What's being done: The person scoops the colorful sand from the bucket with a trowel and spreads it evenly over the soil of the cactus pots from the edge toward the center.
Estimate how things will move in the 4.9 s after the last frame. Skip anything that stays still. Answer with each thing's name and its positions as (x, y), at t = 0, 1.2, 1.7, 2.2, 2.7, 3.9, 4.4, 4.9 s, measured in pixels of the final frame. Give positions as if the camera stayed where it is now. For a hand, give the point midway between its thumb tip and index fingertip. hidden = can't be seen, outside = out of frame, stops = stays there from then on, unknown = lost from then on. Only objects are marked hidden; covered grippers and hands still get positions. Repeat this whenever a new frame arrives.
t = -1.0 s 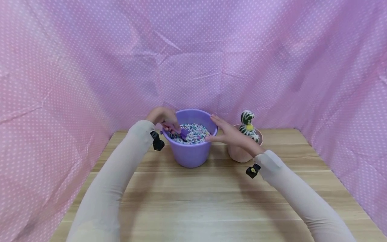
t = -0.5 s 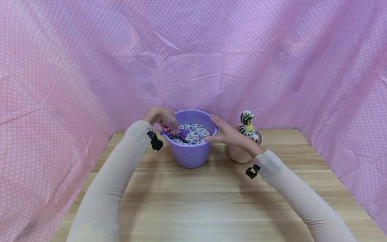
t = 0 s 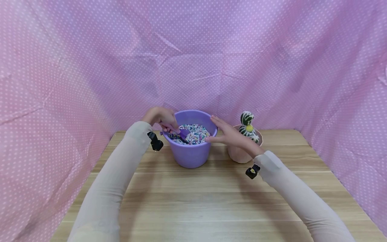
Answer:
purple trowel with pink handle: (181, 133) (183, 131) (184, 130) (184, 129) (182, 130) (183, 130) (181, 126) (184, 113)
left hand: (174, 134) (175, 133) (177, 132) (174, 130) (174, 131) (174, 131) (174, 129) (177, 118)

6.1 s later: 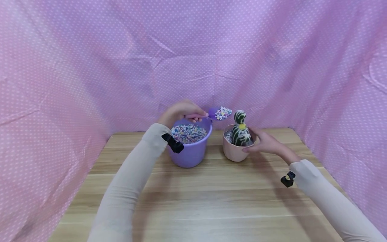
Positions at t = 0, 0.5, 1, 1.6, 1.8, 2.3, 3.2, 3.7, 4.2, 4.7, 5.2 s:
purple trowel with pink handle: (210, 115) (212, 118) (215, 121) (216, 122) stops
left hand: (205, 118) (208, 121) (210, 124) stops

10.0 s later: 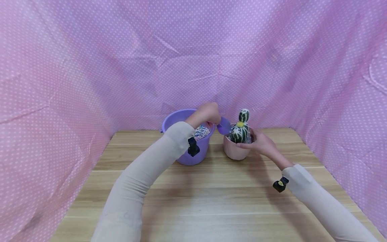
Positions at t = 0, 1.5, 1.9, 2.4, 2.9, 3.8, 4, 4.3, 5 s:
purple trowel with pink handle: (222, 125) (193, 113) (172, 115) (172, 117) (176, 124) (189, 122) (187, 125) stops
left hand: (212, 120) (185, 117) (164, 119) (162, 119) (167, 117) (182, 120) (180, 123) (181, 124) (180, 127)
right hand: (241, 137) (242, 110) (212, 119) (207, 127) stops

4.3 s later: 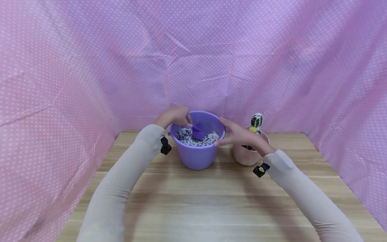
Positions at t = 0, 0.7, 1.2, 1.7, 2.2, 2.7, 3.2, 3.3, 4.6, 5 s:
left hand: (190, 127) (188, 129) (190, 131) (189, 134) (191, 136) (191, 134) (190, 133) (189, 132) stops

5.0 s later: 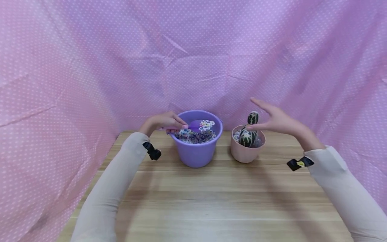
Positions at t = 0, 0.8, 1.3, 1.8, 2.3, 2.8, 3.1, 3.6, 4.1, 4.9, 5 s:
purple trowel with pink handle: (190, 126) (190, 122) (194, 121) (204, 126) (211, 134) (219, 140) (225, 144) (231, 147) (233, 148) stops
left hand: (185, 128) (184, 126) (187, 125) (198, 127) (206, 135) (214, 142) (220, 146) (225, 150) (227, 152) (228, 149) (229, 148)
right hand: (250, 113) (260, 138) (258, 139) unknown

